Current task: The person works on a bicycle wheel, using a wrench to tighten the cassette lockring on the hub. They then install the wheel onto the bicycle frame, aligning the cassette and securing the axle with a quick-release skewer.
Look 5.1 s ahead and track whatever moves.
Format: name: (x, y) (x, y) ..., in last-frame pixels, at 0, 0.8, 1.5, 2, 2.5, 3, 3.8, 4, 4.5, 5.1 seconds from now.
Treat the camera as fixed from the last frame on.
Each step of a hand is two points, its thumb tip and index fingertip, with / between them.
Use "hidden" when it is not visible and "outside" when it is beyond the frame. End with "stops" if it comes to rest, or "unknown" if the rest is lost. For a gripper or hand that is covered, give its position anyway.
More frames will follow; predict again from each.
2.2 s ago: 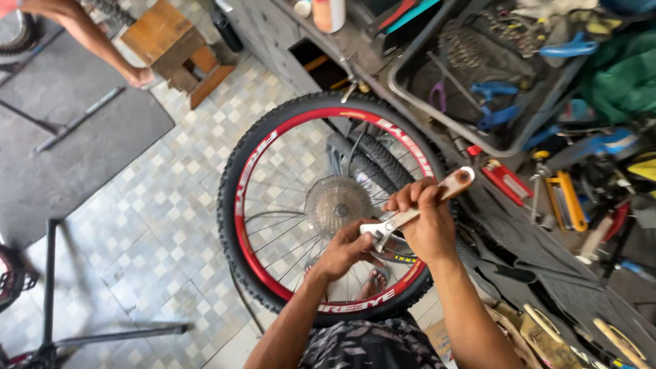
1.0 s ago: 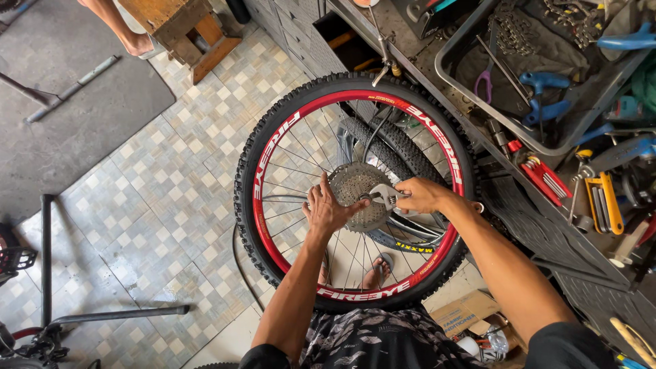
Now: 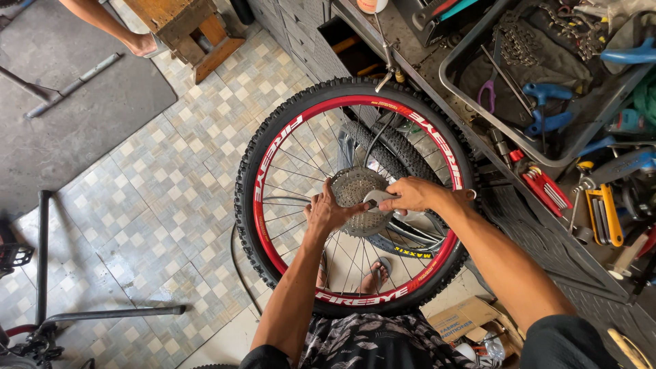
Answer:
adjustable wrench with brown handle: (420, 198) (414, 199) (411, 199) (411, 205) (390, 241) (386, 246) (367, 246) (364, 246) (363, 247) (402, 230)
right hand: (384, 208)/(391, 206) (388, 204)/(380, 199) (376, 207)/(383, 206) (374, 210)/(377, 203) (378, 221)/(376, 234) (381, 261)/(403, 278) (363, 260)/(370, 288) (360, 255)/(365, 284) (363, 247)/(357, 274) (398, 232)/(417, 248)

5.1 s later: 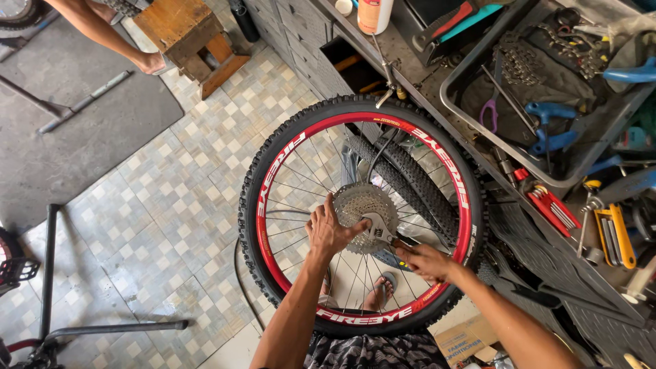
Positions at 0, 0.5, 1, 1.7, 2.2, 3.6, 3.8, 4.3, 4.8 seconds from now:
adjustable wrench with brown handle: (404, 249) (398, 250) (394, 249) (392, 249) (390, 249) (435, 254) (538, 248) (650, 254) (650, 261)
small metal cassette lockring tool: (367, 222) (366, 223) (363, 223) (363, 223) (362, 221) (368, 209) (367, 208) (326, 212) (409, 265)
left hand: (369, 226)/(328, 194) (436, 268)/(422, 253) (427, 267)/(418, 254) (422, 271)/(414, 262) (420, 273)/(416, 261) (374, 228)/(377, 215) (373, 225)/(376, 215) (336, 213)/(326, 210) (424, 269)/(419, 275)
right hand: (399, 251)/(419, 268) (402, 269)/(407, 255) (402, 268)/(406, 257) (396, 269)/(402, 259) (394, 270)/(399, 261) (420, 241)/(423, 246) (521, 237)/(525, 230) (631, 246)/(649, 233) (416, 283)/(414, 257)

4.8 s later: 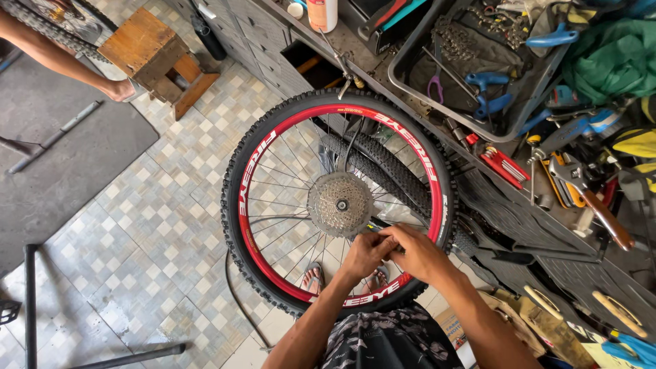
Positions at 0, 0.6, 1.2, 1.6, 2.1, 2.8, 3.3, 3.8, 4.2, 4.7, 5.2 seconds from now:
bicycle wheel with red rim and cassette: (340, 205) (341, 206) (337, 206) (336, 206) (341, 204) (341, 204) (343, 199) (362, 207) (357, 204) stops
small metal cassette lockring tool: (381, 239) (528, 174) hidden hidden hidden hidden hidden hidden hidden hidden hidden
left hand: (395, 240)/(393, 248) (336, 227)/(326, 185) (372, 273)/(359, 263) (341, 225)/(329, 180) (369, 276)/(358, 282) (299, 218)/(294, 227) (431, 235)/(423, 237) (488, 275)/(454, 276) (477, 263)/(442, 266) (465, 256)/(436, 263) (469, 254)/(442, 260)
right hand: (388, 252)/(383, 229) (519, 173)/(523, 169) (503, 181)/(514, 174) (410, 202)/(415, 191) (372, 209)/(376, 197) (335, 275)/(351, 271) (558, 223)/(563, 227) outside (618, 251)/(622, 246) (624, 242)/(628, 241) (610, 239)/(612, 255)

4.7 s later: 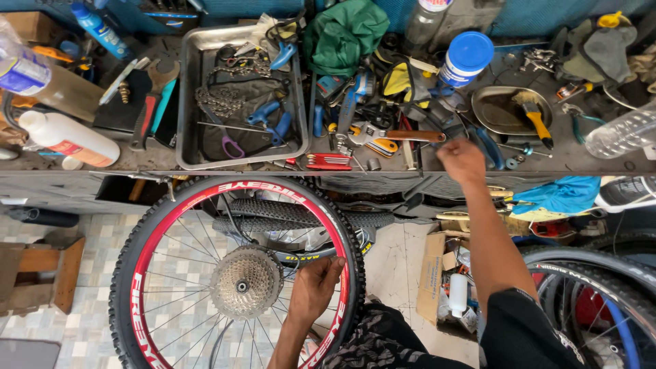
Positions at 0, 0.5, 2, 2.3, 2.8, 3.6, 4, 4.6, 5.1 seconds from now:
black thru-axle rod: hidden (432, 154) (366, 244) (348, 223) (298, 205) (319, 147) (320, 120) (339, 142) (346, 144)
yellow and grey cloth: (405, 83) (405, 83) (405, 83) (405, 83) (402, 93) (397, 42) outside (346, 128) (345, 120)
left hand: (341, 259)/(329, 281) (342, 256)/(330, 275) (341, 282)/(352, 283) (331, 268)/(340, 273) (300, 247)/(310, 254) (322, 194)/(328, 202) (328, 164)/(330, 174) (345, 151)/(341, 153) (350, 165)/(349, 175)
right hand: (442, 151)/(445, 147) (430, 158)/(442, 165) (376, 202)/(395, 213) (372, 163)/(389, 175) (405, 95)/(415, 94) (418, 6)/(413, 16) outside (337, 130)/(342, 145) (347, 101)/(355, 121)

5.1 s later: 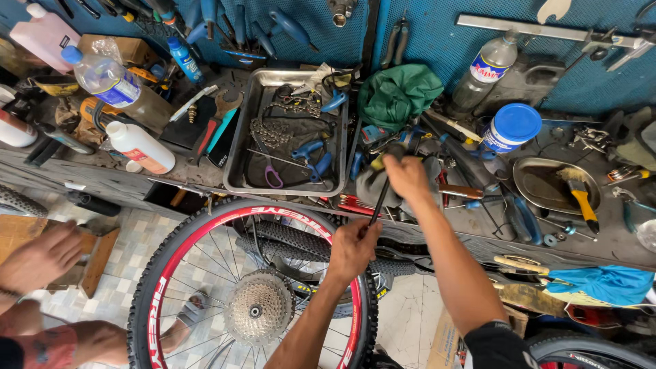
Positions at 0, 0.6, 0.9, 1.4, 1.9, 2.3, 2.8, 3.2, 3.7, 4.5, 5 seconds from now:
black thru-axle rod: (379, 203) (354, 209) (330, 240) (339, 242) (336, 245) (333, 243) (331, 240) (335, 241) (333, 239) (330, 243) (326, 238)
round blue grease tub lid: (518, 122) (518, 122) (524, 127) (521, 129) (537, 113) (478, 170) (456, 173) stops
left hand: (380, 223)/(378, 232) (350, 252)/(355, 254) (327, 278)/(334, 280) (333, 284)/(338, 285) (329, 285)/(335, 287) (329, 284)/(335, 288) (326, 284)/(332, 287) (330, 282)/(336, 285) (328, 281)/(335, 284) (323, 283)/(330, 285) (323, 282)/(329, 283)
right hand: (386, 159)/(391, 177) (417, 157)/(434, 167) (528, 134)/(549, 138) (533, 140)/(541, 143) (555, 119)/(567, 114) (484, 181)/(492, 177) (524, 145)/(526, 145) (496, 192)/(497, 186) (485, 197)/(494, 191) (519, 157)/(527, 126) (493, 154)/(502, 131)

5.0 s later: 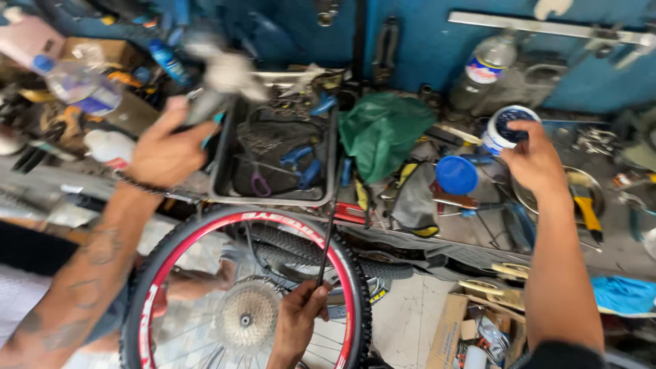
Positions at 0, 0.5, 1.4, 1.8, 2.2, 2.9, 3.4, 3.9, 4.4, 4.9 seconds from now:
black thru-axle rod: (327, 244) (315, 246) (291, 264) (285, 269) (282, 277) (274, 272) (267, 269) (266, 261) (262, 264) (251, 265)
left hand: (324, 289)/(331, 290) (317, 300)/(325, 297) (281, 319)/(300, 331) (281, 320)/(272, 312) (271, 323)/(254, 315) (260, 327)/(243, 319) (257, 328)/(245, 316) (254, 326)/(274, 329) (249, 328)/(269, 338) (246, 319)/(266, 327)
right hand: (500, 155)/(510, 131) (352, 247)/(311, 219) (334, 263)/(285, 263) (330, 255)/(282, 246) (318, 272)/(283, 244) (305, 284)/(271, 251) (295, 294)/(257, 269) (292, 289)/(252, 267) (294, 281)/(247, 280) (305, 317)/(266, 294)

